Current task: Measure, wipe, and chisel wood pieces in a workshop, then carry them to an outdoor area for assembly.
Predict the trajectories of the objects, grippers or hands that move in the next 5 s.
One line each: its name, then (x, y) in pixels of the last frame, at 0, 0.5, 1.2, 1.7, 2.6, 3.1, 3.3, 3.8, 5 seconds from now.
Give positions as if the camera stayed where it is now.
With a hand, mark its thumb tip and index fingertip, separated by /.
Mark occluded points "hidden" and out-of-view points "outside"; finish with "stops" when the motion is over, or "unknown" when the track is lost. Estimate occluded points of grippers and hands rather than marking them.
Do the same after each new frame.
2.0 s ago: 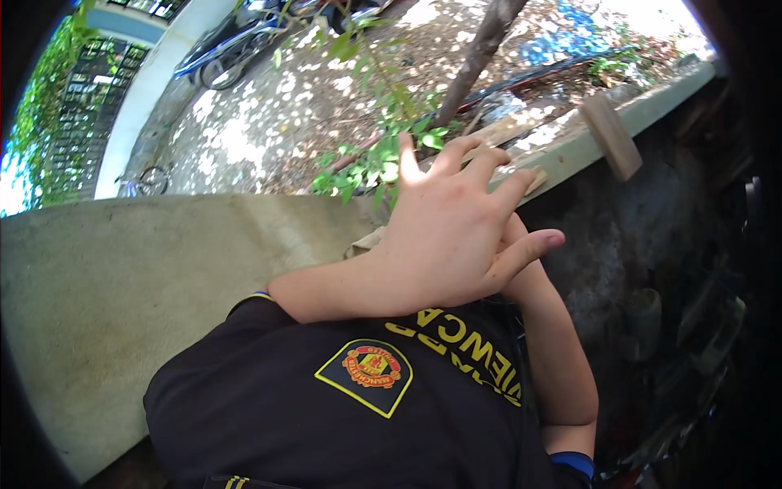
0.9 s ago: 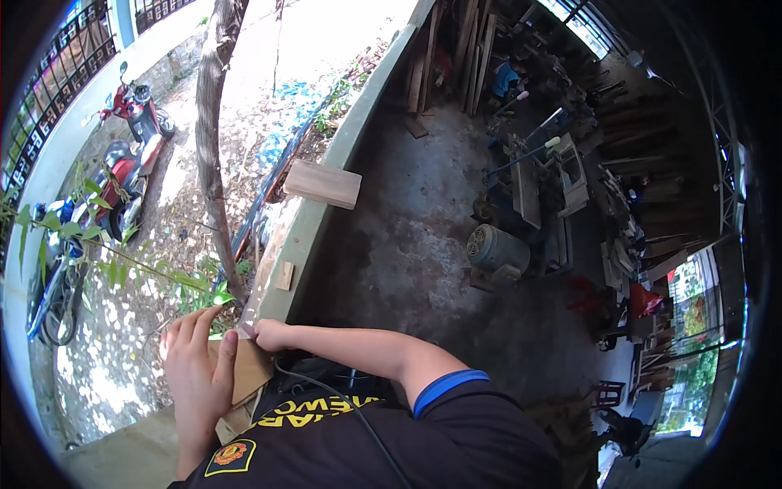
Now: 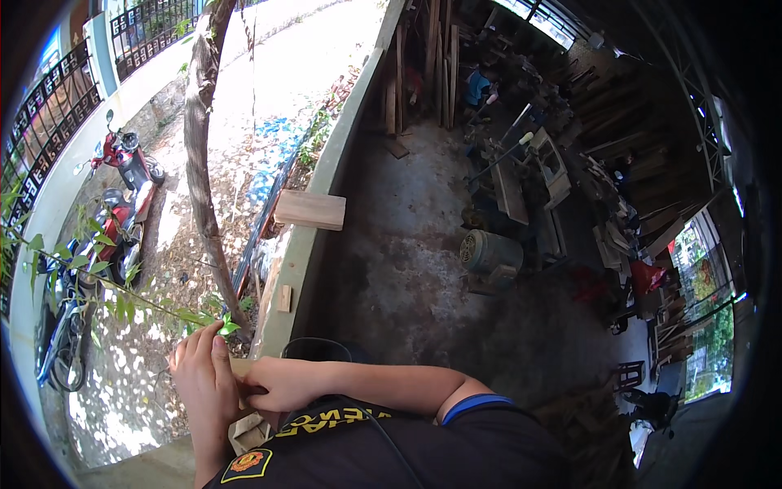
tapered brown wooden block: (241, 379) (235, 375) (231, 382) (224, 380) (209, 370) (200, 373) (204, 377) (219, 367) (196, 394)
small reddish sandpaper piece: (252, 383) (253, 409) hidden hidden (239, 423) (227, 393) (228, 387) (224, 378) (232, 393)
left hand: (215, 336)/(218, 326) (205, 333)/(216, 324) (221, 339)/(218, 327) (217, 342)/(216, 328) (186, 327)/(193, 302) (165, 335)/(195, 304) (178, 340)/(192, 301) (205, 346)/(188, 300) (201, 340)/(207, 313)
right hand: (250, 402)/(254, 405) (242, 396)/(234, 398) (262, 405)/(260, 404) (266, 400)/(261, 398) (246, 415)/(253, 412) (224, 379)/(230, 381) (220, 375)/(225, 378) (222, 366)/(230, 369) (234, 370)/(233, 379)

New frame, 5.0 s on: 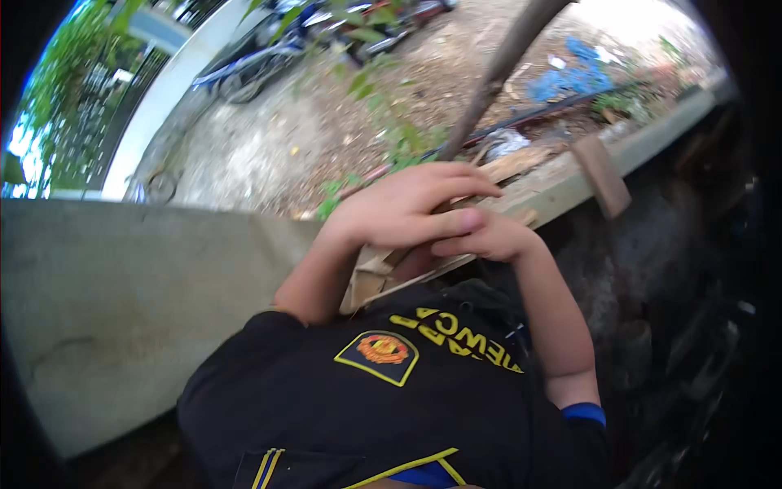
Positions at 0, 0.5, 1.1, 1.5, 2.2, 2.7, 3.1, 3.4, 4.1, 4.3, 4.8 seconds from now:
tapered brown wooden block: (401, 254) (401, 225) (420, 228) (454, 247) (508, 225) (495, 239) (488, 241) (498, 244) (493, 236) (492, 234) (474, 228)
small reddish sandpaper piece: (418, 262) (423, 266) (454, 220) (487, 224) (508, 198) (494, 203) (486, 207) (486, 211) (484, 203) (491, 208) (468, 198)
left hand: (474, 225)/(490, 192) (455, 185)/(463, 158) (410, 203)/(436, 132) (438, 242)/(464, 186) (506, 216)/(497, 182) (489, 236)/(478, 206) (483, 245)/(468, 216) (495, 248)/(484, 215) (495, 236)/(475, 205) (496, 227)/(474, 197) (485, 212)/(454, 193)
right hand: (444, 249)/(431, 250) (425, 269)/(417, 271) (459, 224)/(457, 228) (490, 241)/(492, 237) (507, 208)/(508, 202) (496, 214)/(496, 202) (485, 214)/(485, 208) (484, 217)/(485, 212) (489, 210)/(486, 203) (491, 210)/(487, 208) (483, 213)/(471, 198)

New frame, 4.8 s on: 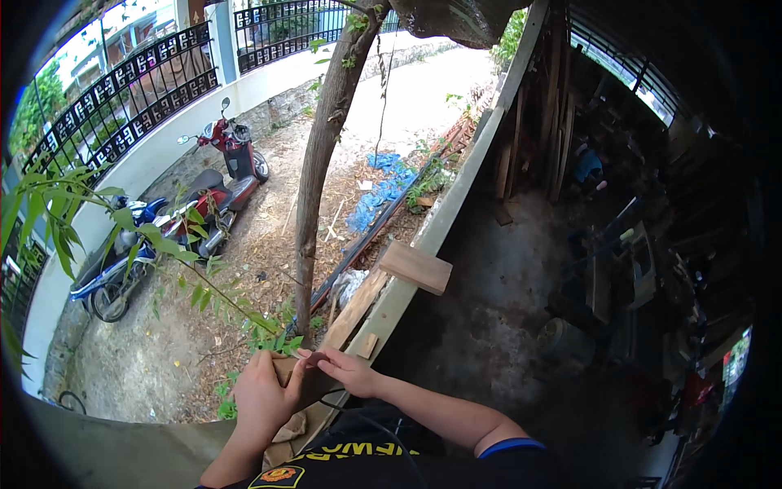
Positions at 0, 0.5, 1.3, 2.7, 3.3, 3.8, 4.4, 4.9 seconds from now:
tapered brown wooden block: (305, 379) (304, 379) (303, 378) (321, 375) (322, 394) (308, 403) (322, 403) (325, 399)
small reddish sandpaper piece: (310, 357) (313, 352) (318, 353) (323, 348) (328, 370) (299, 378) (322, 363) (314, 361)
left hand: (306, 365)/(281, 362) (307, 364)/(285, 360) (288, 345)/(273, 340) (298, 349)/(288, 361) (295, 353)/(291, 351) (298, 351)/(282, 315) (320, 367)/(302, 321) (308, 360)/(297, 330)
right hand: (327, 362)/(314, 355) (322, 360)/(310, 358) (331, 362)/(312, 352) (334, 348)/(327, 345) (325, 374)/(308, 365) (308, 381)/(287, 365) (310, 366)/(301, 356) (320, 371)/(311, 363)

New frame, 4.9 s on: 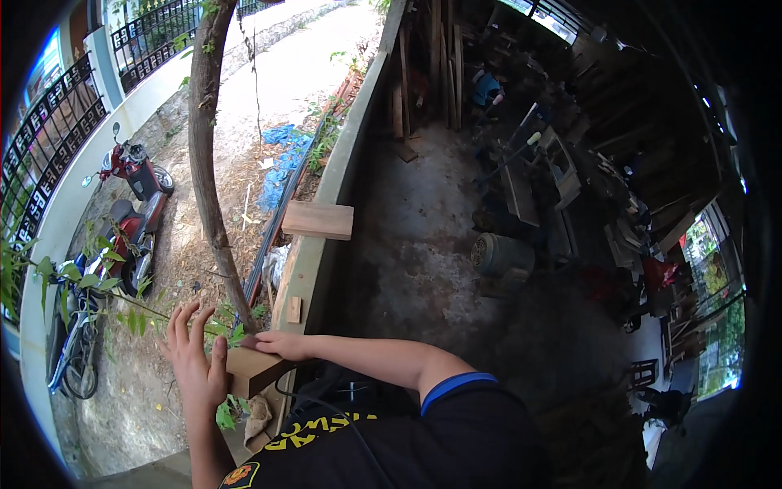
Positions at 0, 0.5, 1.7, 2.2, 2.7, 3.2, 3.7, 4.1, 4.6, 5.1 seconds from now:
tapered brown wooden block: (254, 370) (253, 372) (240, 369) (240, 368) (246, 368) (245, 368) (232, 369) (233, 372) (240, 371) (245, 372)
small reddish sandpaper piece: (250, 342) (250, 351) (270, 356) (271, 354) (287, 348) (284, 343) (269, 352) (250, 347) (226, 330) hidden
left hand: (221, 334)/(207, 311) (223, 338)/(212, 320) (187, 325)/(208, 352) (189, 324)/(210, 353) (193, 325)/(213, 352) (187, 325)/(209, 350) (176, 322)/(197, 336) (199, 330)/(196, 315) (223, 344)/(212, 299) (236, 344)/(217, 296)
right hand: (258, 350)/(250, 346) (269, 350)/(259, 352) (287, 362)/(274, 356) (285, 357)/(280, 357) (290, 357)/(290, 360) (284, 351)/(286, 348) (272, 361)/(277, 358) (248, 356)/(243, 349) (233, 331)/(225, 333) (233, 335)/(217, 336)

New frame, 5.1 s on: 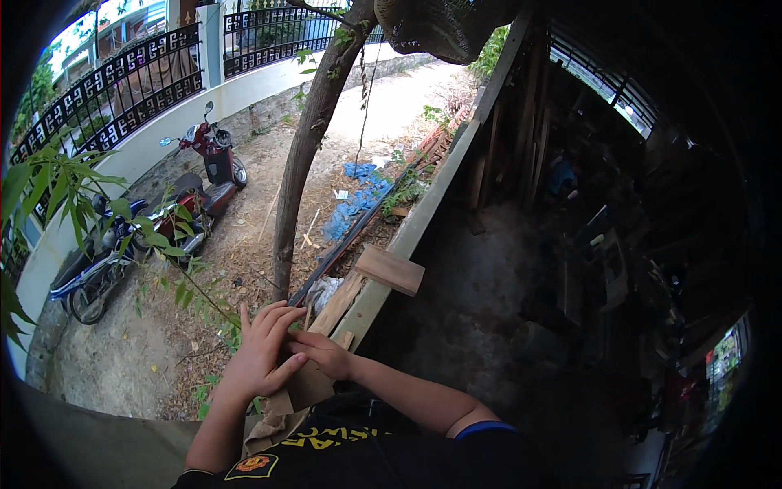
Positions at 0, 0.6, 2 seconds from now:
left hand: (306, 358)/(300, 311) (314, 363)/(311, 334) (307, 359)/(308, 342)
right hand: (295, 348)/(276, 343) (297, 349)/(282, 347) (318, 362)/(316, 365)

